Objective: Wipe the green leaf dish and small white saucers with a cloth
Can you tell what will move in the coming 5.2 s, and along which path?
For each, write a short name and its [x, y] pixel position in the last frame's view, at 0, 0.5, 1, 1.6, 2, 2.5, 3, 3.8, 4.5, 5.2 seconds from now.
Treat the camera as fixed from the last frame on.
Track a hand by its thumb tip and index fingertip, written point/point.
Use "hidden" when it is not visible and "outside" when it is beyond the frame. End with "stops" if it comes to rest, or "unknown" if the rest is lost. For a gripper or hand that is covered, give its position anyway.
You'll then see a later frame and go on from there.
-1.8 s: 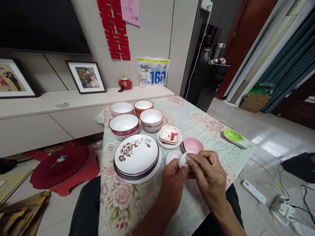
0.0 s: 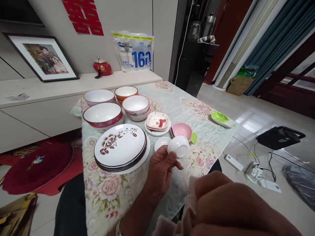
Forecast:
small white saucer: [179, 147] [172, 143] [171, 144] [171, 145] [171, 144] [173, 145] [176, 143] [174, 151] [176, 150] [177, 152]
pale pink cloth: hidden [179, 151] [176, 154] [177, 154] [177, 152] [188, 156] [189, 160] [189, 164] [190, 168] [180, 145]
left hand: [182, 151]/[177, 152] [176, 149]/[174, 150] [175, 149]/[174, 150] [176, 149]/[173, 150] [175, 149]/[173, 149] [174, 148]/[173, 147] [170, 143]/[172, 134] [170, 146]/[177, 135] [177, 152]/[177, 134] [175, 148]/[178, 137]

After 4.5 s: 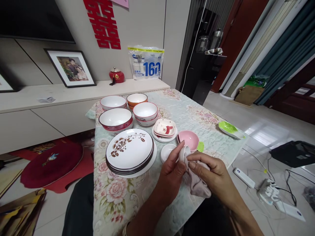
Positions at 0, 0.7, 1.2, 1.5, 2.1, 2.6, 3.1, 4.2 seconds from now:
small white saucer: [184, 158] [184, 160] [186, 164] [187, 161] [183, 162] [186, 162] [177, 155] [180, 158]
pale pink cloth: [197, 178] [187, 153] [187, 156] [193, 156] [188, 172] [191, 161] [179, 150] [184, 150]
left hand: [184, 160]/[185, 142] [183, 156]/[185, 145] [185, 158]/[189, 146] [191, 169]/[188, 144] [186, 160]/[188, 147] [189, 166]/[189, 145] [180, 157]/[180, 140] [179, 155]/[181, 142]
right hand: [188, 163]/[183, 163] [190, 152]/[186, 147] [190, 153]/[181, 147] [193, 153]/[188, 152] [190, 155]/[182, 152] [192, 154]/[188, 152] [182, 161]/[179, 166] [186, 146]/[184, 149]

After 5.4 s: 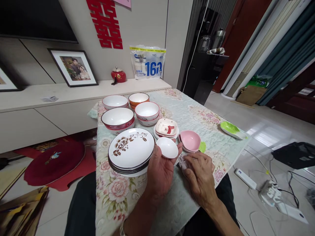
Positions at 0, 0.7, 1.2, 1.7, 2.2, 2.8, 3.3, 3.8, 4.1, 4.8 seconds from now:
small white saucer: [167, 147] [194, 142] [235, 126] [228, 127] stops
small white saucer: [171, 153] [171, 153] [171, 153] [171, 153] [171, 153] [171, 153] [171, 153] [178, 146] [176, 147] [174, 150]
pale pink cloth: [185, 162] [190, 169] [190, 169] [190, 169] [190, 169] [190, 169] [190, 169] [190, 169] [190, 169] [193, 161]
left hand: [157, 143]/[166, 139] [176, 150]/[180, 140] [175, 158]/[179, 148] [174, 157]/[178, 148] [171, 157]/[176, 148] [162, 149]/[164, 140] [160, 148]/[163, 140] [166, 147]/[166, 138] [171, 147]/[173, 139] [166, 144]/[172, 142]
right hand: [187, 167]/[184, 158] [201, 153]/[197, 152] [237, 128]/[235, 131] [227, 129]/[230, 129] [227, 133]/[230, 131] [207, 142]/[201, 138] [174, 163]/[173, 166] [185, 155]/[181, 154] [185, 157]/[178, 153] [193, 167]/[188, 163]

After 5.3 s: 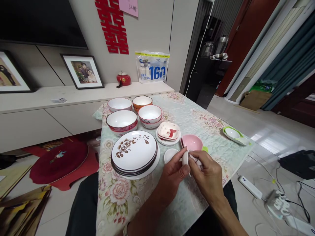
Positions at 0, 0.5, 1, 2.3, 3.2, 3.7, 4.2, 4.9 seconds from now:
small white saucer: [186, 159] [184, 160] [184, 158] [181, 155] [183, 160] [180, 160] [182, 161] [182, 158]
pale pink cloth: [196, 162] [190, 163] [187, 158] [188, 155] [189, 151] [190, 154] [189, 156] [188, 157]
left hand: [189, 167]/[188, 148] [187, 164]/[186, 146] [184, 161]/[184, 146] [184, 163]/[182, 143] [179, 157]/[184, 146] [180, 159]/[179, 143] [183, 160]/[184, 145] [185, 160]/[185, 145]
right hand: [190, 157]/[188, 155] [189, 161]/[185, 159] [187, 166]/[181, 167] [184, 152]/[179, 152] [188, 149]/[185, 145] [188, 152]/[183, 148] [190, 152]/[186, 150] [191, 152]/[186, 150]

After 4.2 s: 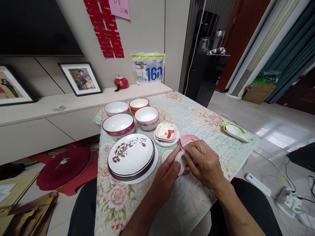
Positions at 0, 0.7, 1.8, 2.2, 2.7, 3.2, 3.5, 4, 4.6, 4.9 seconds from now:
small white saucer: [180, 163] [179, 160] [180, 161] [181, 161] [181, 161] [172, 151] [177, 155] [179, 157] [179, 158] [181, 163]
pale pink cloth: [186, 157] [185, 158] [187, 158] [190, 155] [184, 157] [188, 149] [179, 154] [181, 155] [183, 159] [183, 166]
left hand: [179, 162]/[180, 146] [181, 162]/[181, 146] [183, 168]/[182, 147] [185, 171]/[177, 144] [182, 165]/[182, 150] [172, 156]/[168, 144] [180, 162]/[174, 145] [185, 167]/[178, 149] [184, 166]/[179, 148] [179, 161]/[188, 158]
right hand: [187, 153]/[182, 151] [187, 153]/[182, 151] [187, 153]/[181, 152] [185, 153]/[179, 152] [188, 150]/[184, 151] [191, 148]/[190, 156] [183, 152]/[181, 153] [182, 161]/[178, 164] [181, 165]/[181, 172] [182, 156]/[178, 157]

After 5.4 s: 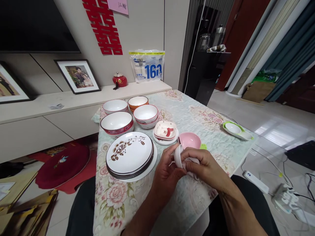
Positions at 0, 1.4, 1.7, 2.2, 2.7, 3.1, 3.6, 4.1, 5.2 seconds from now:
small white saucer: [179, 157] [173, 152] [177, 156] [176, 155] [180, 157] [177, 156] [180, 157] [181, 159] [176, 158]
pale pink cloth: [191, 161] [171, 158] [190, 151] [190, 152] [192, 153] [187, 154] [195, 158] [192, 158] [181, 155]
left hand: [185, 169]/[177, 145] [178, 159]/[172, 165] [183, 164]/[176, 166] [183, 163]/[175, 163] [185, 166]/[178, 167] [184, 165]/[175, 166] [183, 163]/[182, 161] [183, 166]/[185, 168] [181, 162]/[181, 162]
right hand: [183, 163]/[180, 166] [174, 161]/[166, 153] [183, 147]/[180, 146] [182, 147]/[180, 147] [185, 146]/[182, 146] [182, 150]/[178, 148] [187, 150]/[184, 147] [186, 148]/[179, 145] [183, 153]/[175, 145]

